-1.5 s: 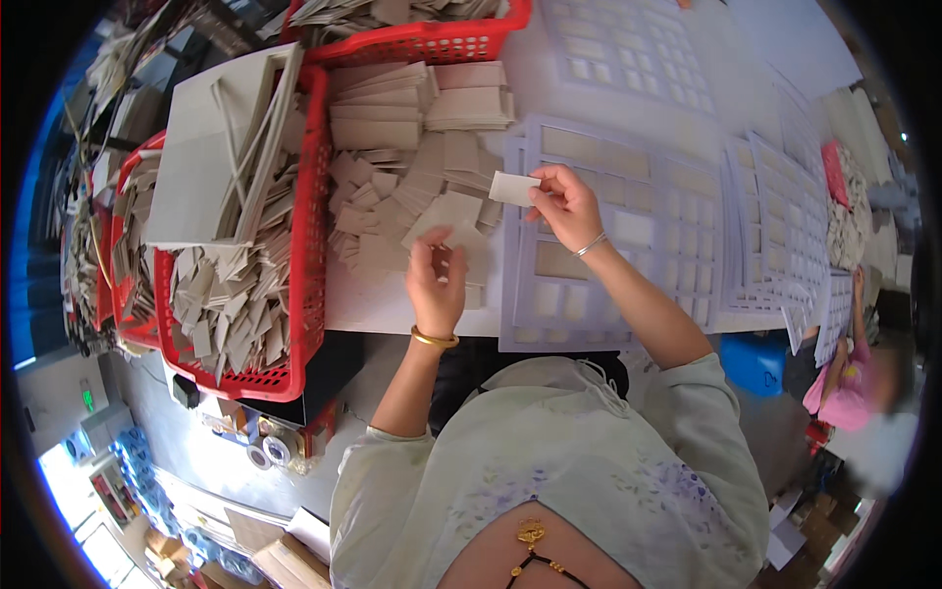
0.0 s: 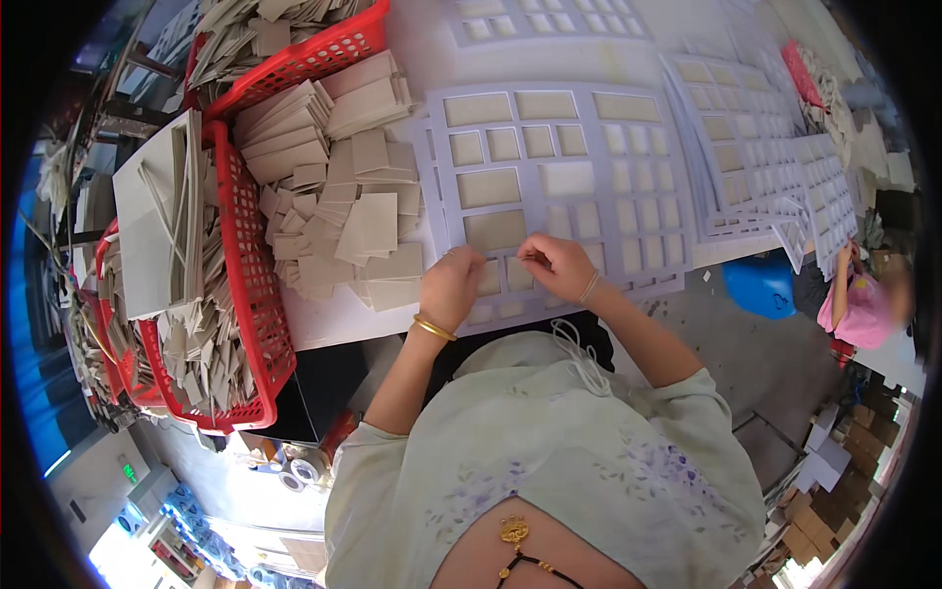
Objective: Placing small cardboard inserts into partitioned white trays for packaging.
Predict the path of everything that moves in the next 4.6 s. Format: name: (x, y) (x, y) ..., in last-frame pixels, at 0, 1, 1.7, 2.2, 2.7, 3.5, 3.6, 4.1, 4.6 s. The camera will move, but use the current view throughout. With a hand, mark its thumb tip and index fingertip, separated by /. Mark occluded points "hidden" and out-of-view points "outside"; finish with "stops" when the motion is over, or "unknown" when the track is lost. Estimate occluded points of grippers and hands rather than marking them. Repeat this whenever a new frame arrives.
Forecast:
white partitioned tray: (556, 199) (556, 199) (581, 179) (750, 149) (741, 140) stops
long cardboard insert: (359, 75) (359, 75) (359, 75) (359, 75) (359, 75) (354, 78) (357, 79) (472, 68) (615, 127)
left hand: (478, 267)/(477, 260) (448, 286)/(462, 261) (432, 287)/(446, 254) (431, 285)/(437, 250) (434, 282)/(439, 248) (448, 286)/(449, 252) (449, 286)/(450, 251) (445, 287)/(448, 253) (439, 287)/(443, 254)
right hand: (526, 263)/(525, 255) (606, 255)/(610, 233) (728, 258)/(722, 248) (852, 225)/(847, 218) (722, 74)/(724, 66) (393, 110)/(386, 82) (403, 109)/(389, 80) (525, 81)/(511, 53) (650, 138)/(641, 115)

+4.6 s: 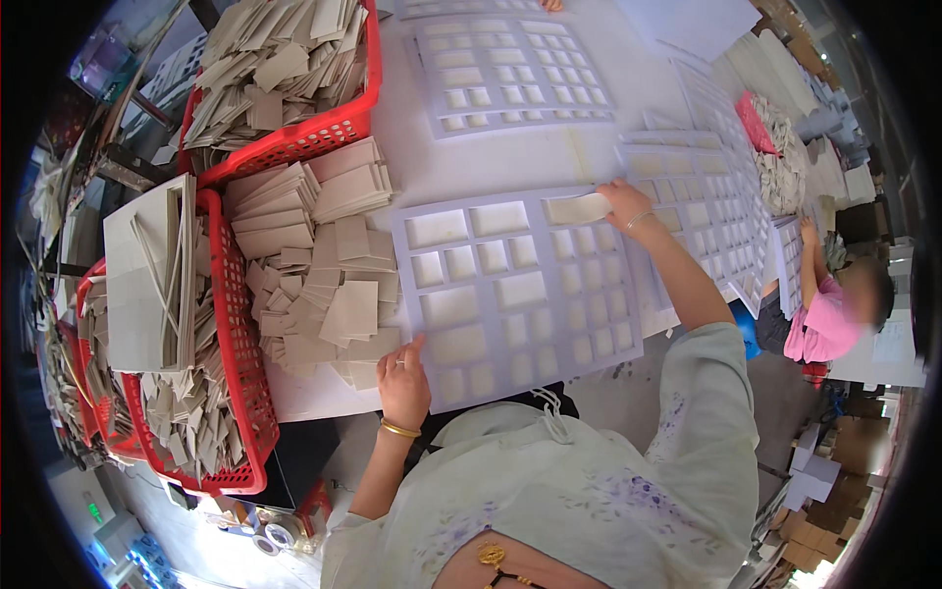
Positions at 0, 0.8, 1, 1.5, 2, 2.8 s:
left hand: (415, 366)/(419, 336) (414, 366)/(417, 336) (413, 365)/(417, 335) (421, 339)/(427, 315) (273, 160)/(274, 145) (301, 120)/(299, 117)
right hand: (609, 216)/(601, 195) (608, 215)/(596, 200) (605, 210)/(594, 198) (448, 88)/(442, 82) (360, 88)/(362, 79) (345, 67)/(347, 68)

